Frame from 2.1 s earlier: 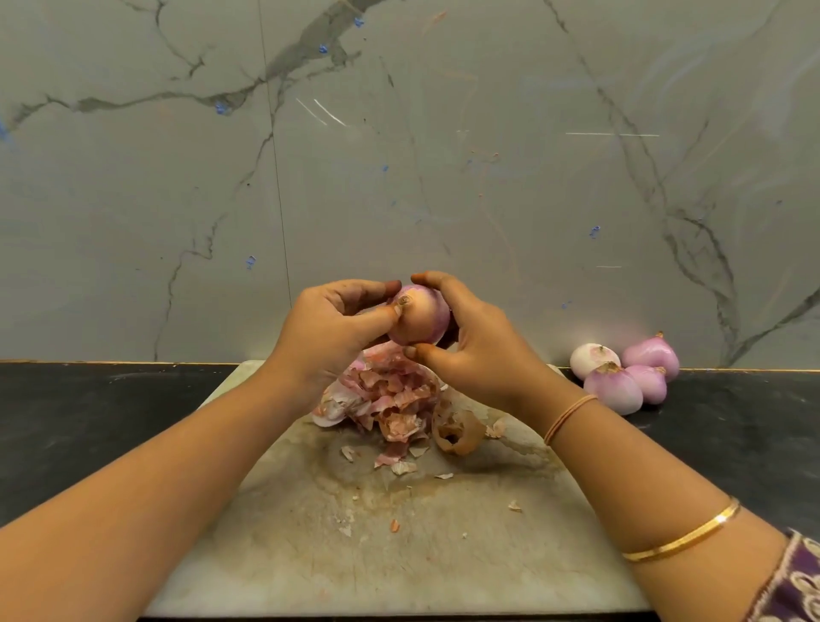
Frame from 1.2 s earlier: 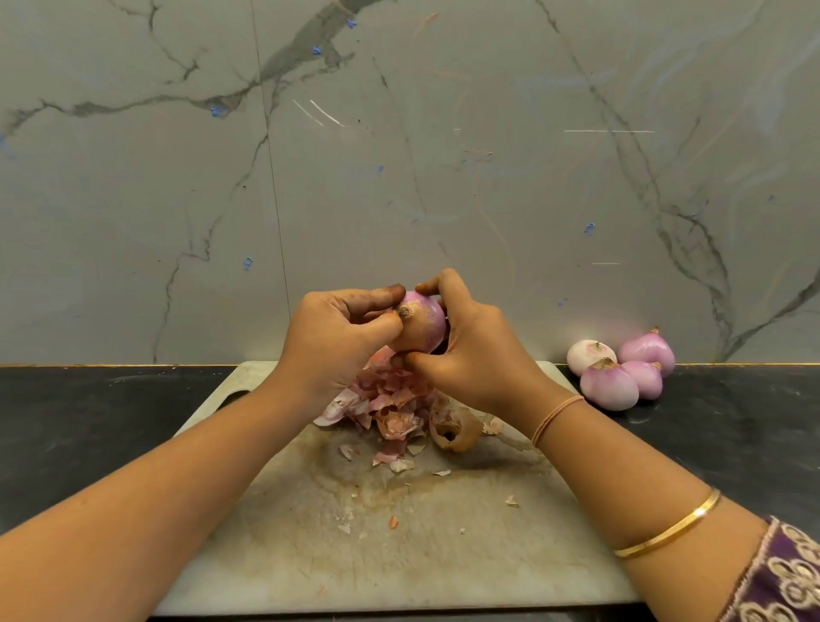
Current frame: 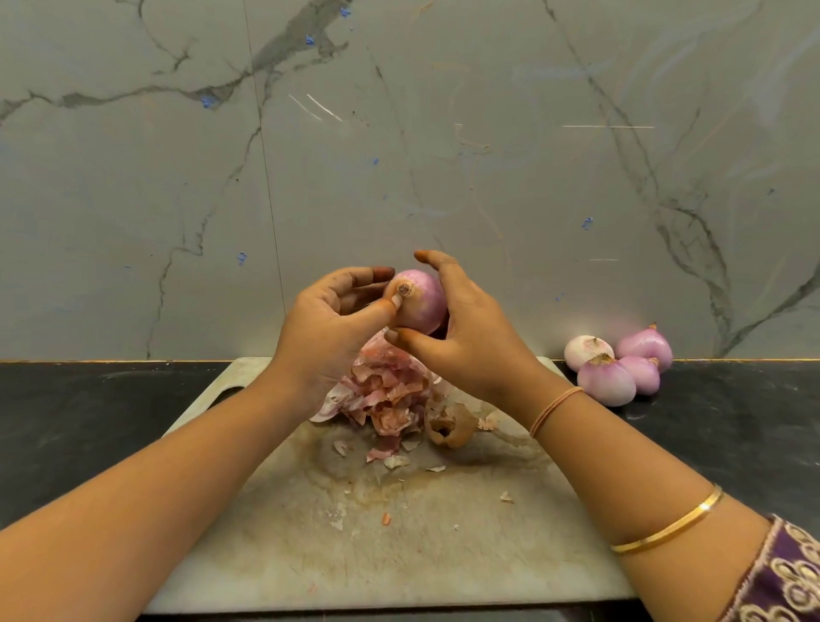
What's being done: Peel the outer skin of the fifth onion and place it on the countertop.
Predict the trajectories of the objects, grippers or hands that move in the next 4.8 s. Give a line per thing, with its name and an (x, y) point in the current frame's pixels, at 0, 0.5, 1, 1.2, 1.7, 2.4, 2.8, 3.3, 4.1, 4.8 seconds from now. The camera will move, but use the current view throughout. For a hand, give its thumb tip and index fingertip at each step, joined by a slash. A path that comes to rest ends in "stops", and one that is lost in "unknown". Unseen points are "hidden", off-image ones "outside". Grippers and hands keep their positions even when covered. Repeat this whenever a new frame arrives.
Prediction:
pink onion: (415, 301) (408, 321) (410, 322) (408, 325) (412, 323) (416, 315) (414, 307) (413, 315) stops
left hand: (401, 291)/(400, 269) (379, 306)/(398, 292) (411, 317)/(407, 296) (402, 317)/(407, 299) (372, 312)/(404, 296) (388, 293)/(397, 290) (355, 289)/(362, 296) (397, 304)/(402, 285) (381, 304)/(389, 295) (388, 303)/(394, 296)
right hand: (379, 326)/(407, 247) (364, 341)/(383, 294) (377, 344)/(397, 296) (378, 343)/(393, 298) (372, 347)/(395, 292) (373, 333)/(403, 289) (379, 332)/(401, 273) (381, 344)/(398, 286) (379, 351)/(397, 289) (380, 345)/(406, 288)

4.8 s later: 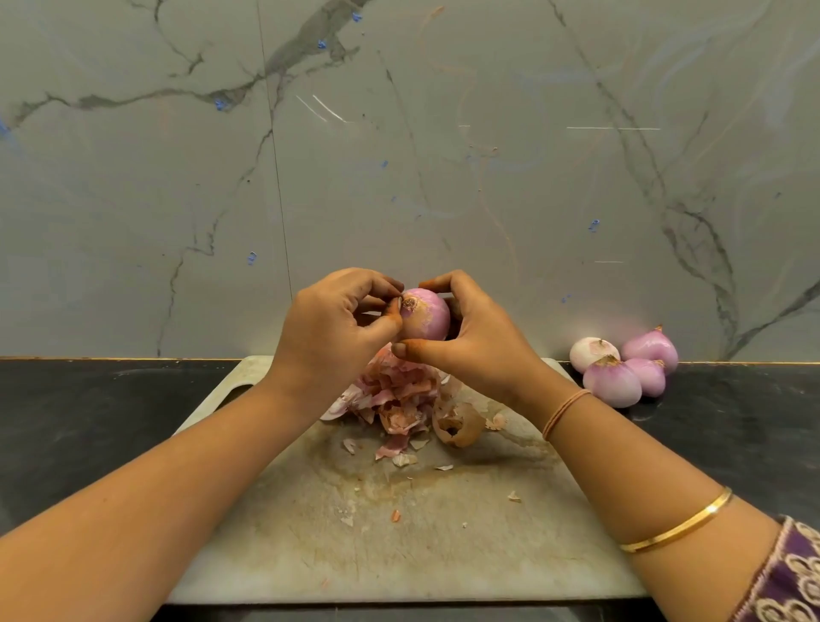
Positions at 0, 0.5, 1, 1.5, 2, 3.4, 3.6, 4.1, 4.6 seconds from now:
pink onion: (422, 317) (424, 306) (423, 313) (421, 308) (444, 302) (445, 300) (439, 294) (424, 300) (416, 303)
left hand: (397, 303)/(403, 296) (397, 295)/(400, 286) (397, 304)/(399, 301) (397, 287)/(396, 268) (420, 310)/(435, 280) (423, 305)/(425, 284) (405, 288)/(410, 281) (394, 288)/(399, 283) (368, 287)/(371, 292)
right hand: (388, 344)/(414, 289) (392, 334)/(413, 280) (392, 341)/(411, 280) (405, 329)/(415, 287) (451, 286)/(421, 293) (453, 286)/(418, 289) (438, 300)/(433, 268) (397, 324)/(427, 263) (410, 326)/(420, 273)

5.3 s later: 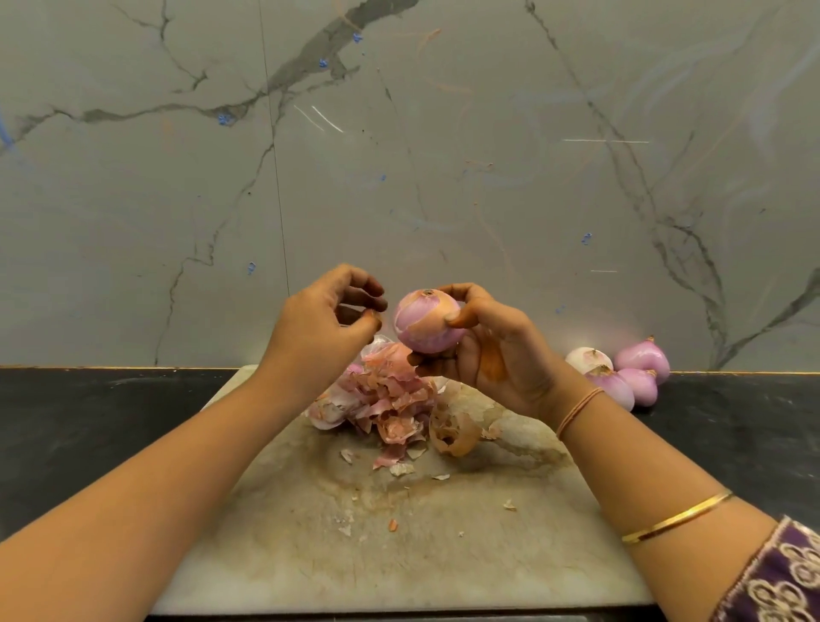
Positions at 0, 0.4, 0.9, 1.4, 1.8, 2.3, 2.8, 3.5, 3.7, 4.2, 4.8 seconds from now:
pink onion: (429, 321) (431, 329) (431, 331) (430, 327) (429, 330) (430, 316) (428, 308) (408, 327) (419, 322) (427, 322) (423, 327)
left hand: (372, 312)/(384, 298) (406, 311)/(411, 308) (407, 312)/(407, 317) (395, 304)/(408, 302) (402, 316)/(412, 310) (390, 309)/(386, 311) (383, 293)/(390, 302) (345, 301)/(344, 306) (350, 314)/(357, 309) (399, 301)/(401, 287) (401, 313)/(405, 307)
right hand: (447, 322)/(415, 300) (445, 319)/(417, 309) (442, 324)/(417, 309) (441, 319)/(415, 307) (434, 324)/(416, 309) (439, 312)/(424, 293) (439, 308)/(425, 289) (397, 322)/(406, 291) (410, 315)/(418, 292) (427, 305)/(418, 297) (416, 312)/(405, 299)

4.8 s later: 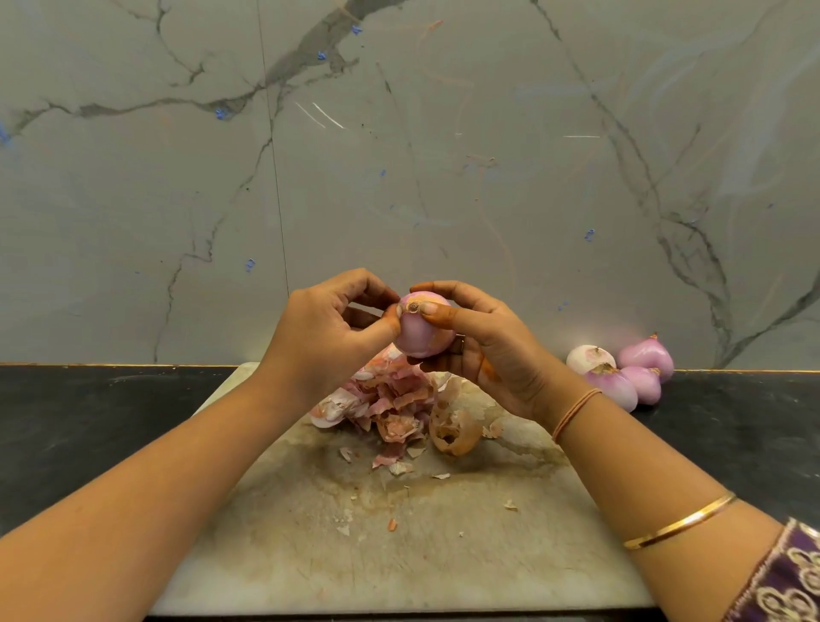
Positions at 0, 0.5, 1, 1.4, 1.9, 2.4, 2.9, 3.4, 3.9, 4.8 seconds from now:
pink onion: (423, 324) (427, 328) (426, 324) (419, 322) (415, 308) (431, 317) (428, 325) (428, 326) (414, 325) (418, 318)
left hand: (400, 310)/(404, 304) (409, 316)/(415, 313) (405, 301)/(413, 291) (393, 306)/(396, 302) (356, 302)/(360, 306) (366, 317)/(377, 304) (410, 311)/(411, 301) (412, 315)/(399, 315) (374, 290)/(368, 298) (402, 312)/(392, 323)
right hand: (415, 309)/(405, 296) (418, 311)/(404, 298) (420, 305)/(402, 296) (410, 311)/(405, 291) (410, 308)/(411, 274) (429, 288)/(413, 298) (433, 297)/(408, 302) (425, 292)/(403, 302) (418, 296)/(402, 293) (424, 296)/(406, 297)

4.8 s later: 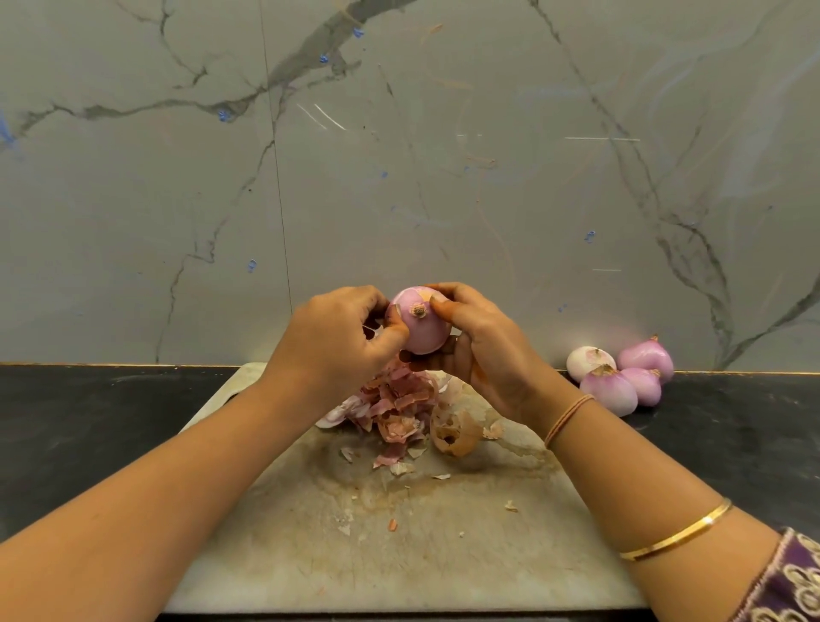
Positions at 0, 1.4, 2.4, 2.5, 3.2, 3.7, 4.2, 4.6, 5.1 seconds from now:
pink onion: (419, 319) (428, 325) (426, 316) (423, 316) (437, 315) (421, 330) (410, 334) stops
left hand: (403, 313)/(393, 324) (408, 315)/(404, 330) (413, 314)/(398, 338) (400, 309)/(387, 339) (401, 322)/(383, 342) (395, 339)/(392, 302) (407, 342)/(408, 310) (394, 330)/(399, 316) (397, 333)/(407, 317)
right hand: (425, 297)/(406, 298) (431, 301)/(411, 303) (438, 298)/(416, 294) (433, 297)/(409, 295) (425, 292)/(425, 297) (397, 333)/(423, 291) (399, 351)/(393, 292) stops

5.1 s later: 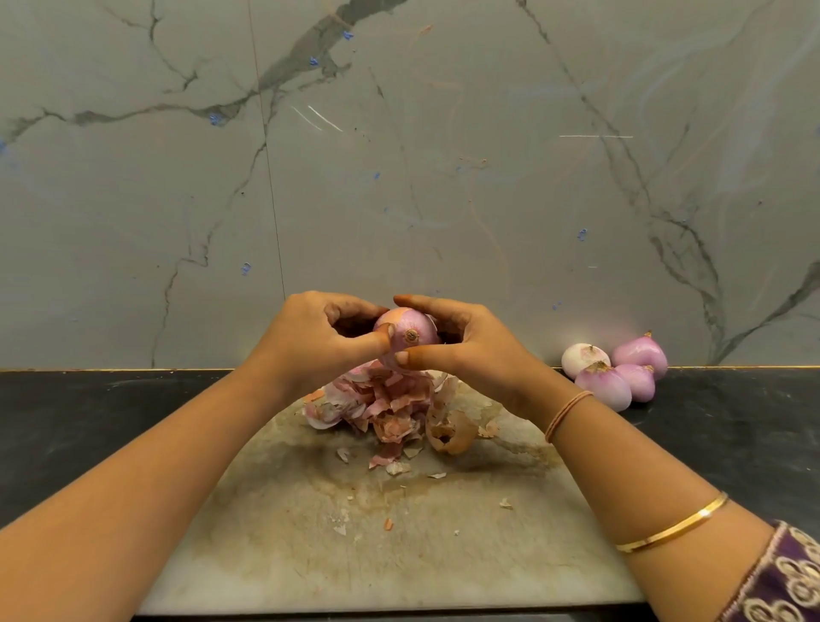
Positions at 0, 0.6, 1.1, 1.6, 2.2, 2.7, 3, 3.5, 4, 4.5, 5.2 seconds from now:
pink onion: (405, 336) (423, 323) (416, 325) (410, 327) (427, 318) (415, 319) (411, 325) (427, 306) (438, 306) (436, 295) (445, 305)
pale piece of onion skin: hidden hidden hidden hidden hidden hidden hidden (398, 323) (398, 322) (375, 331) (374, 348)
left hand: (392, 333)/(401, 318) (393, 319)/(401, 300) (382, 316)/(382, 315) (373, 300)/(365, 315) (361, 317)/(362, 316) (394, 303)/(384, 336) (390, 312)/(377, 343) (387, 306)/(384, 328) (382, 304)/(394, 318) (356, 307)/(350, 335) (373, 317)/(393, 315)
right hand: (395, 355)/(390, 296) (390, 334)/(411, 295) (387, 339)/(403, 293) (393, 334)/(401, 295) (423, 315)/(411, 296) (410, 314)/(402, 299) (406, 318)/(397, 306) (439, 284)/(412, 300) (436, 284)/(415, 298) (441, 291)/(422, 273) (446, 290)/(413, 285)

